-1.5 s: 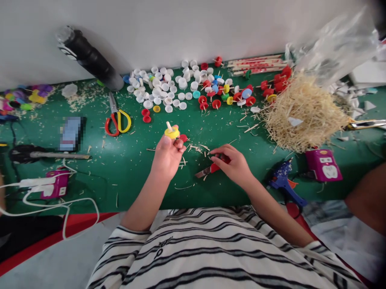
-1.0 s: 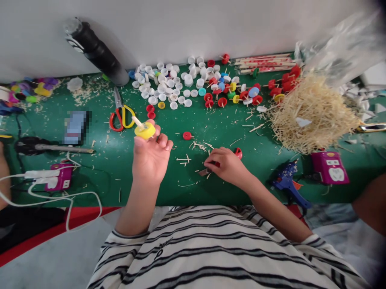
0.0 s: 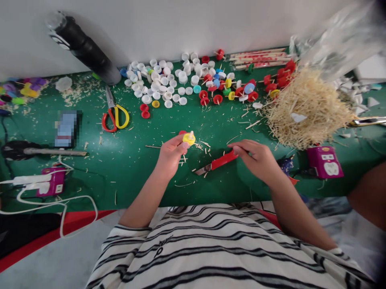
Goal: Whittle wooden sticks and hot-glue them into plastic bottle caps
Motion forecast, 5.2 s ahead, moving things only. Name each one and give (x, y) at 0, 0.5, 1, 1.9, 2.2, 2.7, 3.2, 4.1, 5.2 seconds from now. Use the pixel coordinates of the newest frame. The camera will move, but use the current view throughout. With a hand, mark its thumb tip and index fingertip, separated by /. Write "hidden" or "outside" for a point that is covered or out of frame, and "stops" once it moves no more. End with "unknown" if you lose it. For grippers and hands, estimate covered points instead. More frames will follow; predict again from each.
yellow cap with wooden stick: (189, 139) (208, 150) (211, 147) (213, 146) (213, 146) (213, 141) (213, 141) (230, 82) (228, 83)
left hand: (189, 142)/(190, 135) (207, 158)/(209, 143) (210, 154)/(212, 140) (214, 152)/(214, 142) (213, 152)/(214, 141) (213, 147)/(212, 134) (210, 148)/(212, 132) (204, 149)/(210, 145) (200, 147)/(205, 146)
right hand: (233, 148)/(226, 148) (210, 158)/(206, 148) (213, 155)/(210, 151) (213, 152)/(211, 151) (212, 151)/(211, 150) (217, 149)/(216, 138) (214, 147)/(211, 139) (230, 79)/(232, 80) (238, 104)/(236, 89)

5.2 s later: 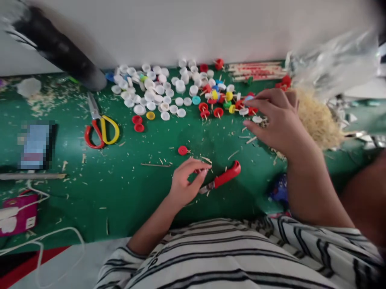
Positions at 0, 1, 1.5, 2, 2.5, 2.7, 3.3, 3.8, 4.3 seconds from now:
yellow cap with wooden stick: (229, 96) (229, 96) (229, 96) (229, 96) (229, 96) (229, 96) (221, 93) (215, 91) (221, 109)
red cap with wooden stick: (204, 114) (204, 114) (204, 114) (204, 114) (204, 114) (204, 114) (204, 114) (204, 114) (207, 122)
left hand: (205, 172)/(211, 171) (184, 196)/(188, 195) (181, 196)/(186, 195) (181, 197)/(186, 196) (165, 185)/(163, 196) (165, 178)/(165, 190) (178, 184)/(180, 193) (174, 184)/(177, 194) (204, 150)/(199, 139)
right hand: (242, 125)/(241, 110) (216, 190)/(213, 187) (216, 187)/(211, 187) (217, 183)/(216, 185) (253, 166)/(250, 155) (229, 187)/(220, 174) (215, 98)/(211, 90) (215, 97)/(214, 90) (221, 115)/(221, 104)

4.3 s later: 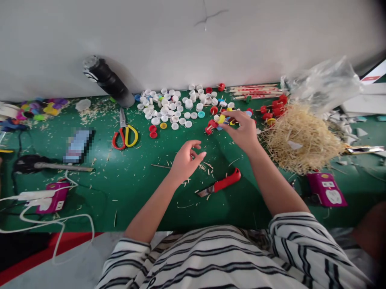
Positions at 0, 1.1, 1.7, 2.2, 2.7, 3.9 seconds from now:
yellow cap with wooden stick: (221, 119) (249, 106) (254, 105) (249, 107) (255, 113) (254, 109)
red cap with wooden stick: (209, 130) (206, 139) stops
blue cap with wooden stick: (219, 128) (225, 135) stops
left hand: (204, 152)/(201, 143) (194, 137)/(196, 130) (159, 163)/(157, 160) (130, 174)/(127, 172) unknown
right hand: (220, 123)/(220, 115) (246, 110)/(249, 103) (249, 111)/(251, 102) (248, 111)/(249, 104) (254, 118)/(253, 110) (250, 115)/(253, 104)

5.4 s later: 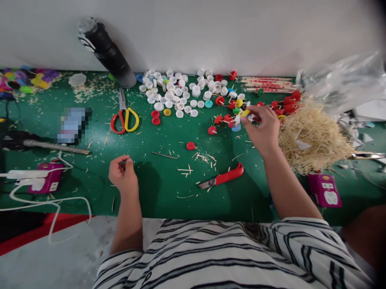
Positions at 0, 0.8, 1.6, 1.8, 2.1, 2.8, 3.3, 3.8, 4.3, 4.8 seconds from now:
yellow cap with wooden stick: (245, 113) (248, 95) (265, 86) (268, 92) (269, 102) (286, 109) (270, 119) (299, 77) (272, 106) (266, 127)
yellow cap with wooden stick: (239, 103) (239, 103) (256, 95) (260, 101) (263, 109) (280, 113) (265, 125) (257, 106) (246, 113) (246, 113)
right hand: (242, 119)/(245, 109) (245, 100)/(247, 91) (261, 93)/(266, 82) (264, 99)/(267, 88) (267, 109)/(269, 97) (279, 117)/(283, 104) (273, 116)/(277, 105) (284, 85)/(299, 72) (267, 112)/(271, 101) (264, 130)/(267, 123)

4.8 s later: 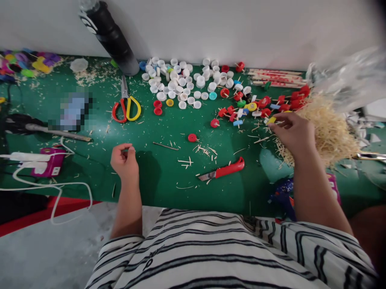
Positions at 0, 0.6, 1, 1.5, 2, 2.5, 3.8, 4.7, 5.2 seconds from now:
yellow cap with wooden stick: (271, 121) (268, 124) (288, 102) (281, 98) (272, 98) (266, 96) (264, 102) stops
red utility knife: (223, 171) (223, 171) (223, 171) (223, 171) (223, 171) (223, 171) (223, 171) (223, 159) (262, 155)
red bottle cap: (192, 138) (192, 138) (192, 138) (192, 138) (192, 138) (192, 138) (192, 138) (183, 131) (174, 130)
left hand: (132, 148)/(130, 145) (133, 148)/(130, 144) (133, 148)/(130, 144) (134, 148)/(130, 144) (134, 148)/(130, 144) (133, 148)/(130, 145) (184, 126)/(188, 121) (185, 137)/(184, 137) (175, 133)/(175, 135)
right hand: (269, 125)/(272, 118) (267, 127)/(268, 120) (283, 107)/(288, 100) (277, 102)/(282, 95) (270, 102)/(272, 94) (266, 99)/(271, 93) (235, 175)/(228, 165) (236, 163)/(233, 157) (253, 164)/(265, 159)

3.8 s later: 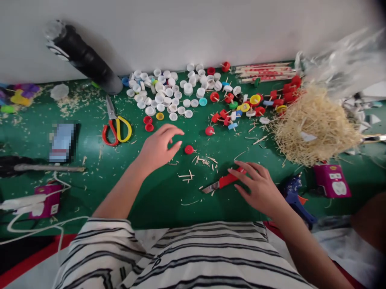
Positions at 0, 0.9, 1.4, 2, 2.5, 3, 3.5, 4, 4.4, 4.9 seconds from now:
red utility knife: (224, 181) (223, 169) (262, 161) (233, 189) (240, 190) stops
blue hot glue gun: (294, 197) (294, 197) (294, 197) (294, 197) (294, 197) (297, 200) (293, 192) (289, 189) (278, 183) (280, 183)
empty yellow bottle cap: (160, 116) (160, 116) (160, 116) (160, 116) (160, 116) (159, 114) (165, 117) (202, 136) (206, 144) (211, 156)
red bottle cap: (189, 149) (177, 146) (168, 147) (160, 149) stops
left hand: (178, 141)/(181, 135) (181, 149)/(180, 149) (170, 147)/(170, 149) (161, 145)/(163, 145) (161, 127)/(155, 119) (162, 118)/(158, 111) (167, 121)/(167, 114) (204, 139)/(208, 130) (212, 147)/(216, 138) (218, 156)/(224, 149)
right hand: (238, 180)/(230, 171) (237, 168)/(234, 163) (254, 167)/(266, 160) (237, 188)/(238, 183) (243, 189)/(244, 183) (281, 192)/(286, 180) (285, 201)/(299, 187) (283, 200)/(294, 186) (271, 194)/(283, 183) (272, 194)/(285, 183)

